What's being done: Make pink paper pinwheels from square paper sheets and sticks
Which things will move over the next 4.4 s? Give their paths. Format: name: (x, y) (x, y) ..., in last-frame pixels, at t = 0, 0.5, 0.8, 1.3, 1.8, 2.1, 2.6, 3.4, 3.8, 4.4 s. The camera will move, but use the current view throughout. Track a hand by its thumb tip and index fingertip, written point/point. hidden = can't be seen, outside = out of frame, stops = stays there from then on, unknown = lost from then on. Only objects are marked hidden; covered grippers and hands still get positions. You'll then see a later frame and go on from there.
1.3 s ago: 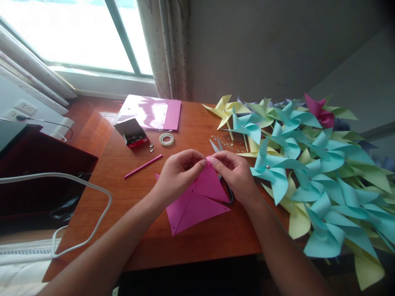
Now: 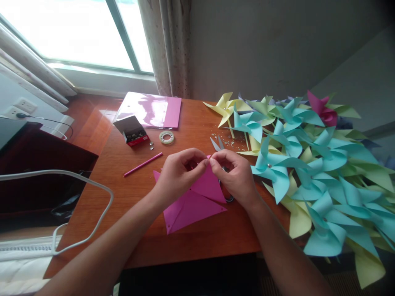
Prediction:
left hand: (210, 162)/(208, 167) (208, 163)/(207, 166) (204, 163)/(207, 166) (204, 164)/(206, 166) (208, 162)/(206, 166) (207, 161)/(205, 163) (206, 159)/(204, 160) (208, 161)/(205, 163) (204, 157)/(202, 159) (203, 155)/(202, 160)
right hand: (210, 160)/(209, 163) (210, 162)/(210, 164) (210, 162)/(210, 165) (210, 162)/(209, 165) (211, 161)/(210, 165) (210, 161)/(209, 163) (209, 164)/(203, 162) (211, 161)/(207, 161) (208, 167)/(201, 156) (206, 168)/(199, 155)

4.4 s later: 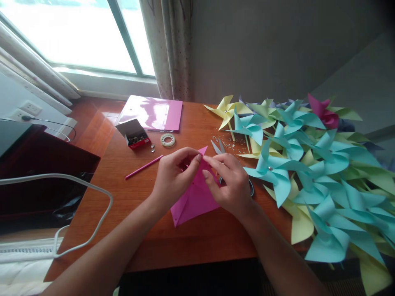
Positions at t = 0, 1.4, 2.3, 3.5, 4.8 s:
pink square paper with diagonal cuts: (194, 188) (197, 197) (196, 198) (196, 199) (192, 198)
scissors with black and white handles: (222, 152) (227, 164) (230, 165) (223, 174) (230, 165)
left hand: (203, 158)/(203, 163) (209, 164)/(207, 171) (209, 162)/(208, 169) (208, 167)/(211, 169) (211, 166)/(205, 168)
right hand: (206, 171)/(199, 158) (236, 172)/(236, 162) (235, 192)/(232, 169) (225, 197)/(227, 173) (229, 179)/(235, 170)

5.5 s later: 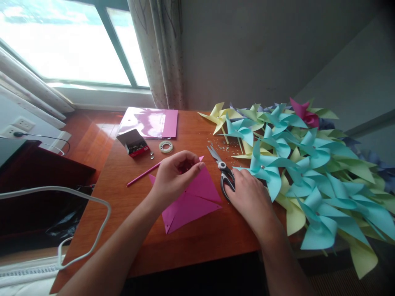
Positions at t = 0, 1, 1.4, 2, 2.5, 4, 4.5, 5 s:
pink square paper with diagonal cuts: (187, 197) (190, 194) (191, 194) (190, 196) (191, 197) (202, 166) (198, 174) (192, 186)
scissors with black and white handles: (222, 166) (213, 153) stops
left hand: (207, 166)/(199, 168) (207, 166)/(201, 167) (206, 167)/(204, 166) (205, 162)/(202, 168) (205, 161)/(200, 169) (190, 151)/(187, 154) (188, 152)/(186, 155) (198, 162)/(198, 164)
right hand: (229, 182)/(231, 177) (205, 162)/(202, 158) (205, 166)/(202, 160) (204, 168)/(201, 163) (204, 170)/(201, 166) (231, 153)/(232, 152) (233, 147)/(230, 148) (211, 159)/(210, 159)

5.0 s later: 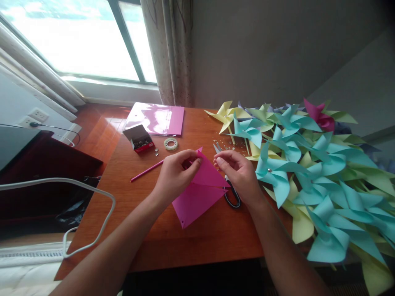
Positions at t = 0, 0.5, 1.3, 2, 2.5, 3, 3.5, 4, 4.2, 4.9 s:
pink square paper with diagonal cuts: (196, 186) (200, 196) (195, 191) stops
left hand: (203, 162)/(203, 163) (209, 171)/(211, 174) (211, 165)/(211, 169) (210, 166)/(210, 169) (211, 163)/(208, 167) (210, 163)/(207, 167) (212, 164)/(210, 170) stops
right hand: (217, 159)/(215, 159) (211, 165)/(209, 165) (213, 166)/(207, 164) (214, 167)/(207, 166) (215, 167)/(206, 165) (216, 165)/(211, 162) (211, 166)/(211, 165) stops

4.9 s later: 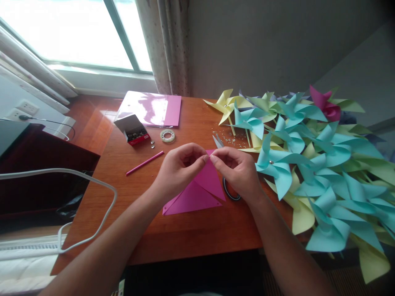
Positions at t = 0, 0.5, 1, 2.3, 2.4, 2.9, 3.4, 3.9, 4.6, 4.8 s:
left hand: (212, 159)/(209, 162) (211, 158)/(207, 161) (212, 159)/(209, 162) (207, 161)/(208, 164) (207, 161)/(208, 163) (204, 162)/(206, 163) (208, 159)/(207, 161) (207, 160)/(207, 161) (205, 155)/(204, 156) (205, 154)/(205, 154)

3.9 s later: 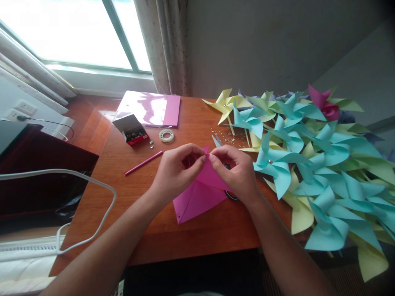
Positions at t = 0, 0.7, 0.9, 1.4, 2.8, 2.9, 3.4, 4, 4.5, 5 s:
right hand: (211, 157)/(210, 160) (210, 159)/(207, 159) (210, 159)/(205, 157) (207, 163)/(200, 156) (210, 160)/(203, 156) (210, 160)/(203, 154) (209, 161)/(202, 157) (211, 160)/(202, 156) (211, 157)/(210, 159) (212, 156)/(210, 160)

